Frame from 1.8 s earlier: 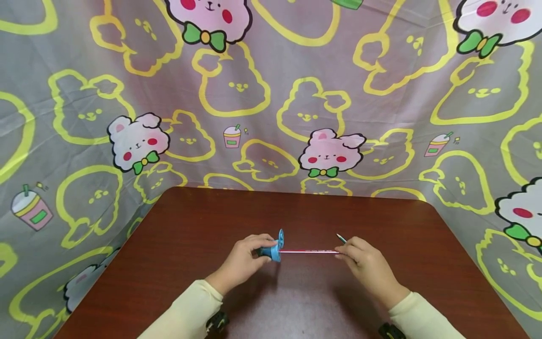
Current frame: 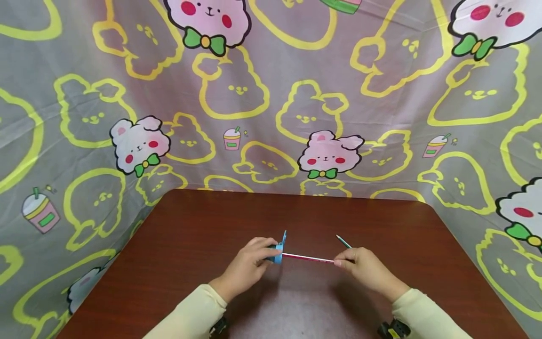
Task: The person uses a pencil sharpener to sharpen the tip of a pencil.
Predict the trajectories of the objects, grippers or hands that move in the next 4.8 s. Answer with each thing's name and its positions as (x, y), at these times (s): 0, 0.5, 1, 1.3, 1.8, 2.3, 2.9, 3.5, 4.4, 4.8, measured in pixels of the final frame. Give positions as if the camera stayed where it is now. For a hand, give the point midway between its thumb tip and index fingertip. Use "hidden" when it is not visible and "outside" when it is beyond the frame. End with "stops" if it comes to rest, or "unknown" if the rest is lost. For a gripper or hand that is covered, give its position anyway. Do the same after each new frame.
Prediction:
right hand: (333, 265) (335, 253) (332, 267) (333, 257) (335, 256) (333, 266) (332, 260) (333, 256) (331, 260) (331, 247)

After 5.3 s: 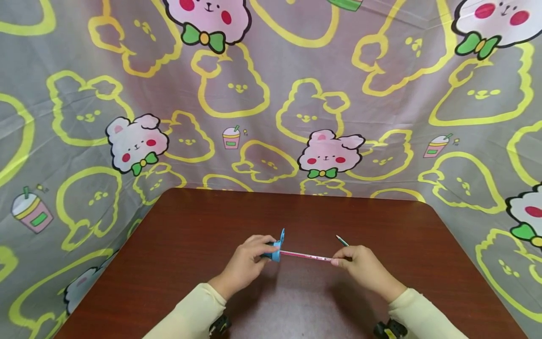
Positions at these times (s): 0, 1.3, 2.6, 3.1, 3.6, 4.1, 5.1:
right hand: (331, 262) (333, 252) (330, 250) (331, 258) (332, 248) (331, 263) (331, 258)

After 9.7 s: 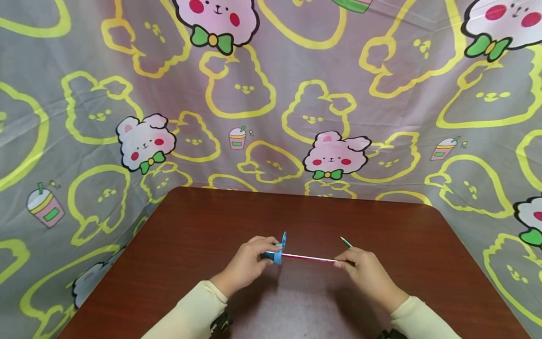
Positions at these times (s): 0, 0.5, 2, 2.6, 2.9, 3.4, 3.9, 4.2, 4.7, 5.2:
blue pencil sharpener: (277, 254) (276, 252) (278, 247) (276, 246) (276, 245) (274, 245) (274, 246) (274, 248) (272, 247) (270, 245)
pink striped pencil: (312, 258) (313, 254) (314, 250) (317, 249) (321, 246) (327, 243) (334, 242) (339, 238) (348, 238) (358, 239)
right hand: (333, 264) (335, 258) (338, 254) (344, 254) (348, 253) (353, 252) (359, 254) (363, 253) (370, 251) (379, 253)

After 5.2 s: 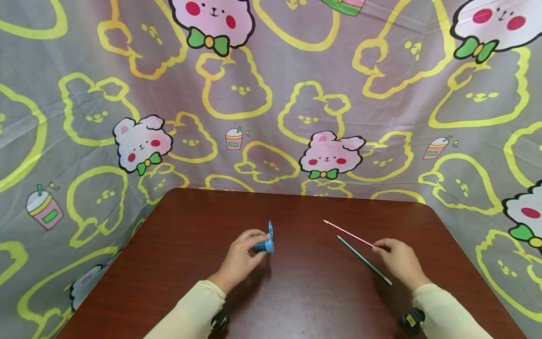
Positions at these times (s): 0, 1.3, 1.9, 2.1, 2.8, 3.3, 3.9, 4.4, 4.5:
pink striped pencil: (353, 236) (373, 241) (379, 246) stops
right hand: (374, 250) (393, 256) (400, 263) (401, 264) (401, 267) stops

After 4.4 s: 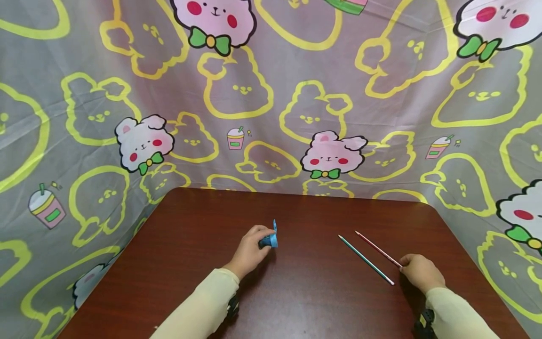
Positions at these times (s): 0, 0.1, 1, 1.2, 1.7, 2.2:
blue pencil sharpener: (272, 239) (273, 240) (279, 241) (279, 242) (282, 243) (284, 244)
left hand: (273, 239) (274, 239) (280, 241) (280, 242) (282, 244) (283, 246)

